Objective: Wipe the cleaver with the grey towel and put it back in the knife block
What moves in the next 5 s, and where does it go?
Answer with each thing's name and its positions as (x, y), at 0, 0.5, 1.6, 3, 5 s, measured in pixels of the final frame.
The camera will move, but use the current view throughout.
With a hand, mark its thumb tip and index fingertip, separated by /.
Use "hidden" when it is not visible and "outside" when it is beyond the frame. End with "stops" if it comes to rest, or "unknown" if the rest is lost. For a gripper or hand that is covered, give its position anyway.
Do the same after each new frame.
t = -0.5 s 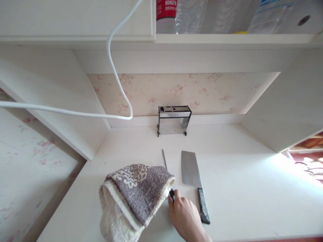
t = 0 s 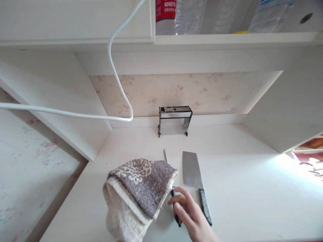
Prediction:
grey patterned towel: hidden (180, 193) (238, 180) stops
steel cleaver: (195, 180) (195, 180) (195, 180) hidden (185, 103)
right hand: (177, 202)/(173, 192) (197, 191)/(198, 174) unknown

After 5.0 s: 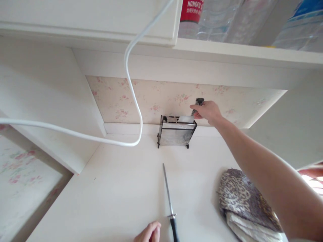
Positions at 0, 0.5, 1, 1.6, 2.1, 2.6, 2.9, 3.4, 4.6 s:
black-handled honing steel: (171, 208) (171, 208) (170, 207) (168, 143) (174, 118) (179, 95) (186, 90) (181, 105) (177, 114)
right hand: (190, 107)/(194, 110) (188, 116)/(191, 119) (201, 178)/(196, 172) (199, 203)/(195, 204) (199, 201)/(194, 203) stops

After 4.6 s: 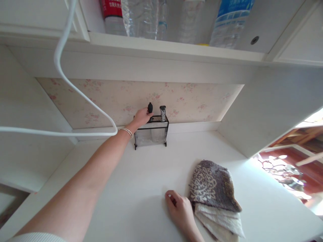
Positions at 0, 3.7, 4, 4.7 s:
black-handled honing steel: (150, 113) (195, 118) stops
metal knife block with black frame: (151, 132) (192, 133) (192, 133) (188, 134)
right hand: (168, 195)/(166, 198) (208, 124)/(206, 122) (209, 129)/(213, 123) (141, 198)/(136, 201)

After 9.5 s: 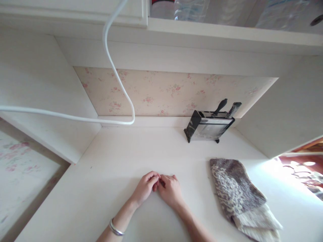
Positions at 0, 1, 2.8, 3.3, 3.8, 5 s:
black-handled honing steel: (217, 112) (217, 112) (217, 112) (217, 112) (217, 112) (163, 114)
metal knife block with black frame: (209, 127) (209, 127) (212, 126) (202, 127) (166, 131) (160, 135)
right hand: (160, 182)/(158, 185) (160, 182)/(158, 185) (240, 117)/(230, 119) (232, 121)/(224, 121) (183, 129)/(182, 121) (167, 197)/(164, 198)

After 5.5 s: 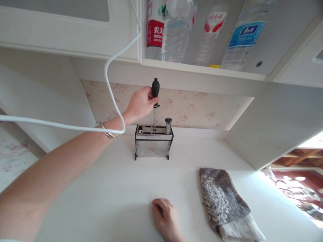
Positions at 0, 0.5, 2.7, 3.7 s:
black-handled honing steel: (155, 102) (131, 133) (86, 205) (79, 207)
steel cleaver: (168, 129) (168, 129) (144, 134) (107, 197)
left hand: (158, 97)/(155, 94) (133, 135)/(132, 128) (72, 217)/(79, 212) (70, 225)/(75, 215)
right hand: (155, 204)/(151, 206) (154, 205)/(151, 206) (131, 141)/(132, 132) (96, 230)/(97, 232)

